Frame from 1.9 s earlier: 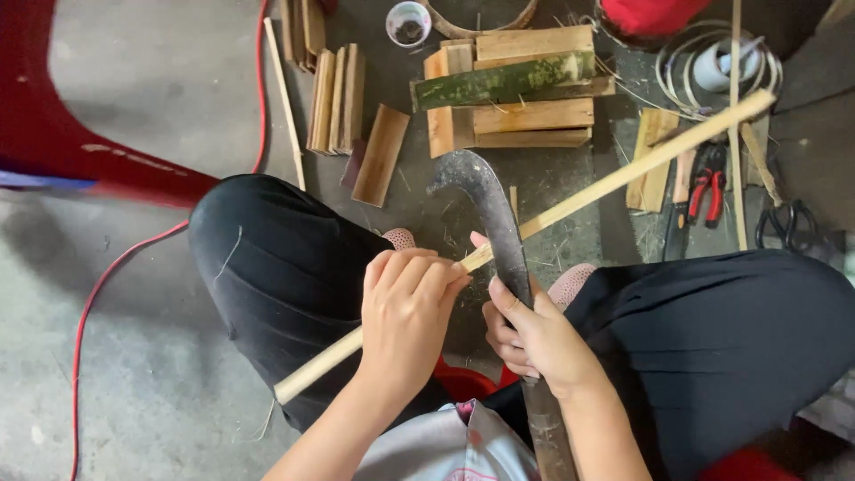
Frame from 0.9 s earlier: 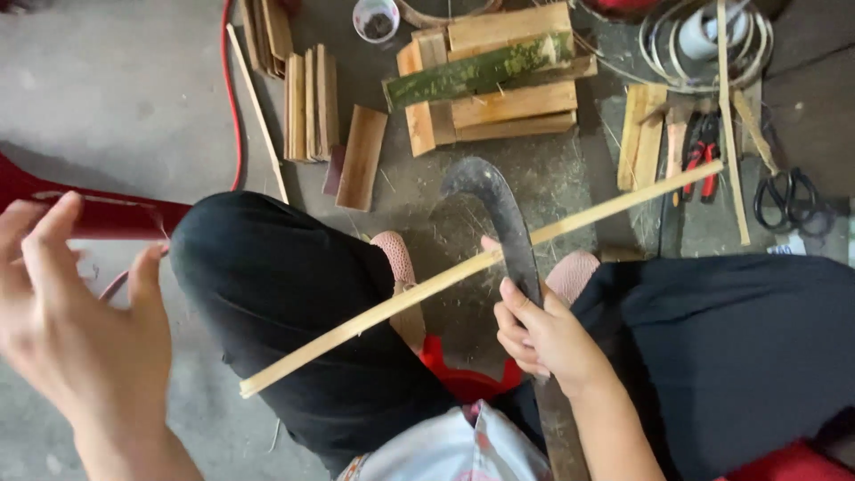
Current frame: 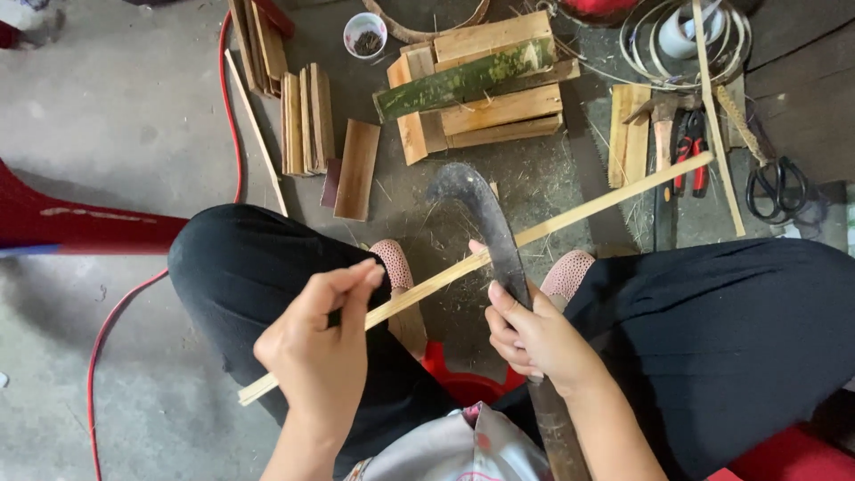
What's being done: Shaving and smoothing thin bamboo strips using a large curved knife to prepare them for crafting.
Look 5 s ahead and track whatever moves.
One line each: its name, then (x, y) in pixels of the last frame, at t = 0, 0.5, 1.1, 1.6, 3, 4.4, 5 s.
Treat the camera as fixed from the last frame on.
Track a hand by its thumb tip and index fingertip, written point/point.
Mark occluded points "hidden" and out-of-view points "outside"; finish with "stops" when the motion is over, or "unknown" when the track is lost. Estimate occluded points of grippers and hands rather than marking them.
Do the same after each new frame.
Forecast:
large curved knife: (517, 297) (512, 298) (516, 293) (518, 289) (448, 339) (455, 366) (463, 338)
long thin bamboo strip: (481, 259) (495, 248) (468, 264) (465, 264) (448, 261) (455, 277) (416, 282)
left hand: (369, 277)/(362, 270) (477, 275)/(466, 263) unknown
right hand: (494, 287)/(503, 323) (489, 281)/(503, 324) (490, 267)/(497, 308) (495, 275)/(483, 259) (439, 345)/(477, 272) (436, 389)/(452, 316) (440, 377)/(452, 296)

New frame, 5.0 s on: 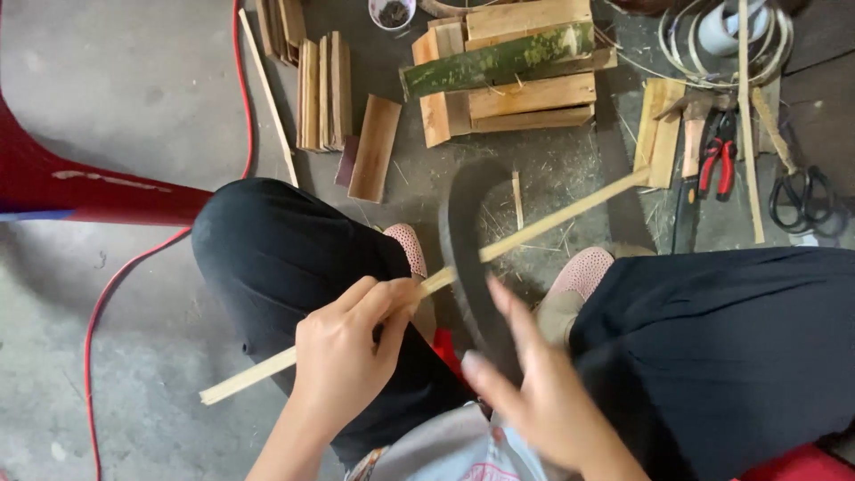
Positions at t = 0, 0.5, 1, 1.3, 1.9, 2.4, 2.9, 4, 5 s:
large curved knife: (492, 334) (474, 345) (461, 357) (472, 343) (470, 342) (507, 317) (506, 328) (522, 319) (518, 312)
long thin bamboo strip: (448, 275) (447, 272) (449, 267) (461, 265) (436, 269) (426, 273) (463, 266) (497, 250) (484, 256)
left hand: (400, 309)/(412, 289) (396, 304)/(407, 287) (398, 301)/(406, 286) (395, 302)/(405, 281) (389, 297)/(398, 282) (393, 290)/(398, 278) (415, 298)/(424, 278) (416, 318)/(411, 302) (431, 339)/(400, 252)
right hand: (468, 374)/(479, 290) (463, 375)/(463, 287) (464, 380)/(455, 289) (468, 376)/(465, 288) (467, 380)/(459, 284) (499, 354)/(498, 262) (491, 356)/(484, 263) (493, 345)/(520, 264) (506, 331)/(501, 255)

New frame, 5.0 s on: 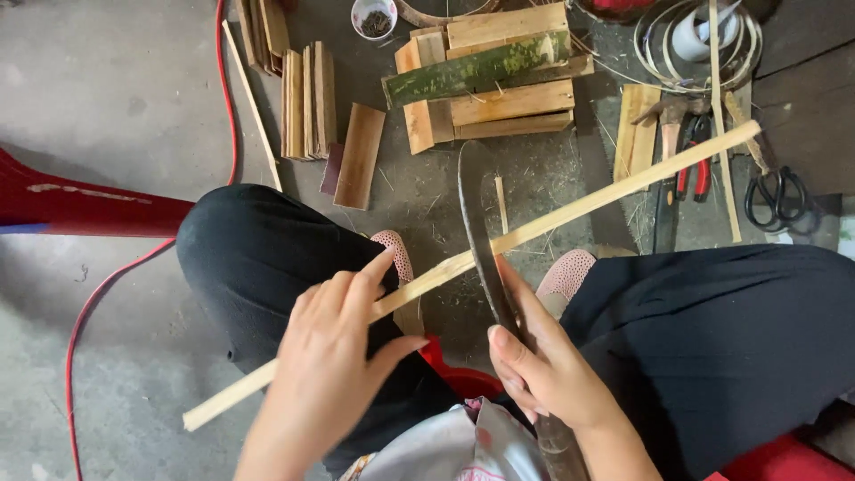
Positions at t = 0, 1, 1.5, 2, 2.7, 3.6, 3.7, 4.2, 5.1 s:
large curved knife: (505, 314) (453, 351) (442, 356) (570, 301) (450, 356) (468, 313) (464, 312) (485, 297) (504, 287)
long thin bamboo strip: (470, 259) (444, 262) (448, 271) (435, 268) (472, 270) (346, 270) (350, 261) (362, 233) (379, 240)
left hand: (419, 343)/(386, 256) (391, 312)/(400, 300) (389, 320)/(398, 310) (381, 310)/(385, 300) (409, 349)/(413, 324) (363, 250)/(365, 253) (371, 239)/(372, 245) (385, 223)/(388, 234) (406, 222)/(402, 240)
right hand: (492, 333)/(488, 259) (436, 379)/(434, 347) (432, 383)/(430, 347) (545, 344)/(529, 326) (438, 387)/(436, 357) (448, 329)/(461, 303) (445, 324)/(460, 302) (474, 296)/(478, 274) (503, 271)/(483, 261)

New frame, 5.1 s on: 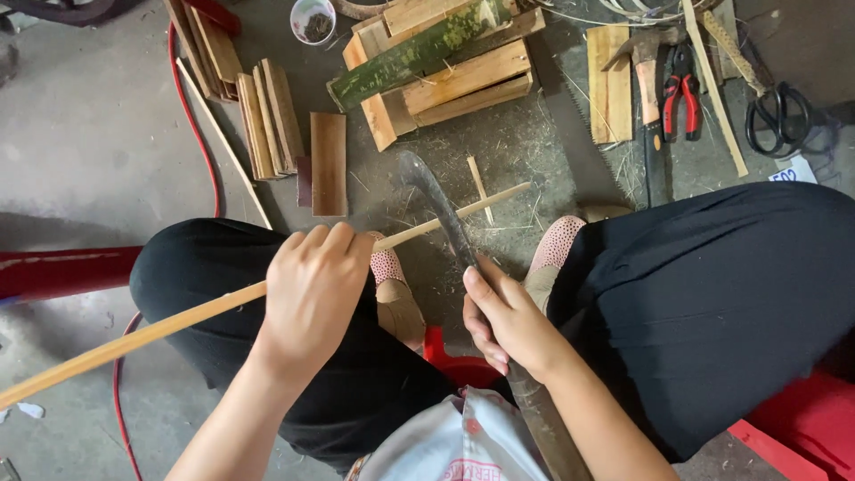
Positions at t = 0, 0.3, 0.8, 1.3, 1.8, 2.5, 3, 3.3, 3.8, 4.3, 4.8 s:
large curved knife: (478, 283) (470, 295) (420, 336) (412, 355) (412, 361) (421, 361) (426, 341) (424, 345) (435, 336) (413, 353) (465, 306)
long thin bamboo strip: (334, 262) (333, 278) (400, 264) (402, 269) (415, 271) (404, 290) (396, 286) (394, 284) (399, 284) (393, 285) (386, 277)
left hand: (359, 239)/(358, 257) (358, 258)/(347, 264) (347, 312)/(352, 303) (346, 329)/(354, 303) (347, 339)/(352, 317) (338, 337)/(340, 326) (349, 329)/(336, 330) (338, 328)/(334, 323) (342, 332)/(335, 331) (321, 335)/(322, 327) (313, 330)/(306, 330)
right hand: (471, 268)/(456, 259) (474, 279)/(437, 258) (411, 368)/(416, 299) (410, 388)/(406, 337) (412, 395)/(415, 366) (420, 401)/(446, 357) (423, 368)/(427, 359) (418, 377)/(424, 363) (434, 369)/(437, 357) (415, 391)/(432, 358) (447, 346)/(463, 330)

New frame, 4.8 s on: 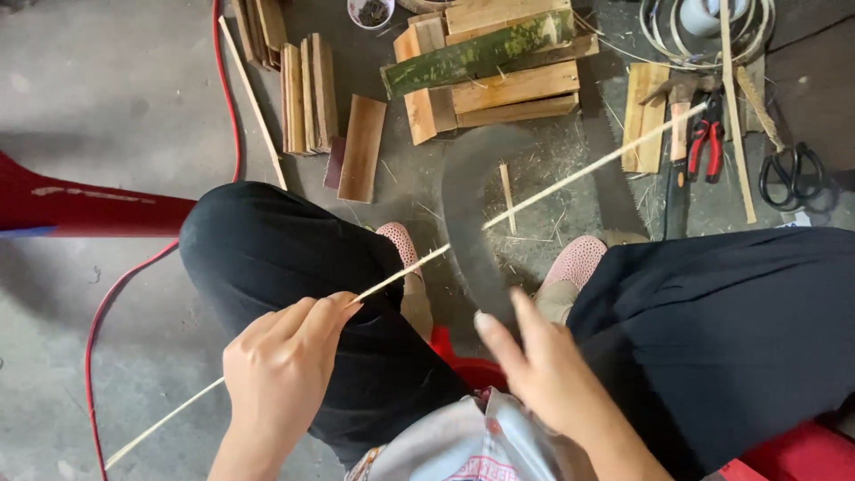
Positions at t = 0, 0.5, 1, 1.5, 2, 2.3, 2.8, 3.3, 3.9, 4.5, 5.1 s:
large curved knife: (494, 301) (443, 318) (440, 330) (501, 293) (516, 285) (507, 284) (476, 304) (564, 283) (597, 284) (567, 294) (567, 287)
long thin bamboo strip: (427, 259) (427, 264) (408, 266) (304, 310) (273, 325) (299, 324) (282, 338) (264, 334) (297, 337) (269, 303) (321, 178)
left hand: (347, 302)/(340, 301) (343, 303)/(343, 302) (333, 306)/(333, 304) (297, 319)/(291, 316) (295, 344)/(276, 295) (402, 287)/(392, 239) (347, 303)/(361, 276) (235, 372)/(234, 359) (278, 369)/(279, 353) (271, 324)/(310, 279) (491, 243)/(481, 166)
right hand: (474, 338)/(487, 325) (450, 358)/(461, 350) (453, 361)/(467, 334) (489, 317)/(502, 325) (504, 300)/(501, 293) (497, 305)/(510, 286) (466, 321)/(472, 317) (552, 271)/(534, 287) (575, 276)/(546, 256) (549, 300)/(536, 303) (564, 295)/(537, 294)

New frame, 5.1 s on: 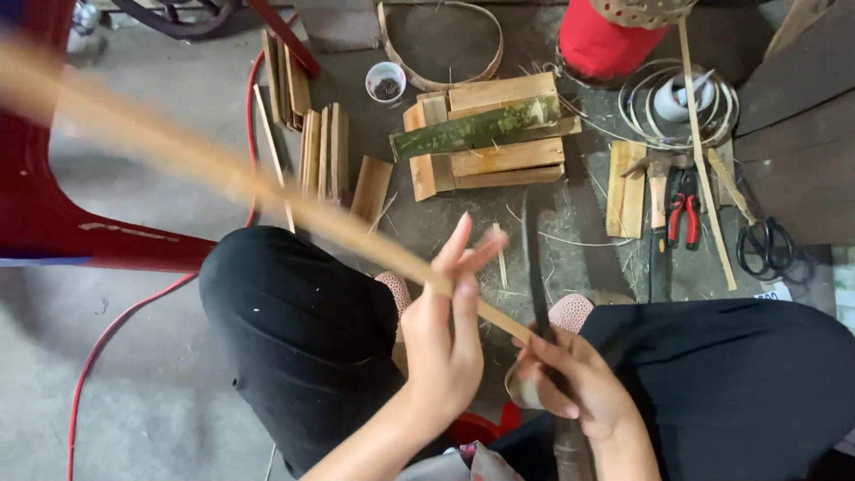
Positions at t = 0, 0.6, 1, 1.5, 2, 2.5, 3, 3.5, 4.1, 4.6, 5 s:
large curved knife: (545, 334) (594, 341) (464, 375) (464, 335) (442, 358) (444, 363) (446, 367) (437, 368) (437, 368) (426, 377) (426, 374)
long thin bamboo strip: (334, 224) (435, 195) (468, 244) (474, 271) (458, 279) (458, 294) (445, 302) (430, 301) (428, 302) (416, 306) (405, 313)
left hand: (469, 283)/(464, 222) (400, 298)/(427, 298) (371, 357)/(375, 363) (379, 359)/(372, 338) (392, 335)/(397, 314) (383, 330)/(395, 306) (388, 328)/(394, 313) (379, 323)/(388, 310) (374, 323)/(379, 313) (372, 328)/(378, 315) (365, 330)/(367, 324)
right hand: (541, 342)/(518, 340) (582, 396)/(554, 361) (467, 411)/(461, 341) (451, 348)/(456, 276) (438, 373)/(436, 342) (438, 381)/(432, 368) (440, 386)/(432, 378) (436, 384)/(428, 371) (430, 397)/(436, 370) (433, 392)/(432, 374) (424, 400)/(442, 371)

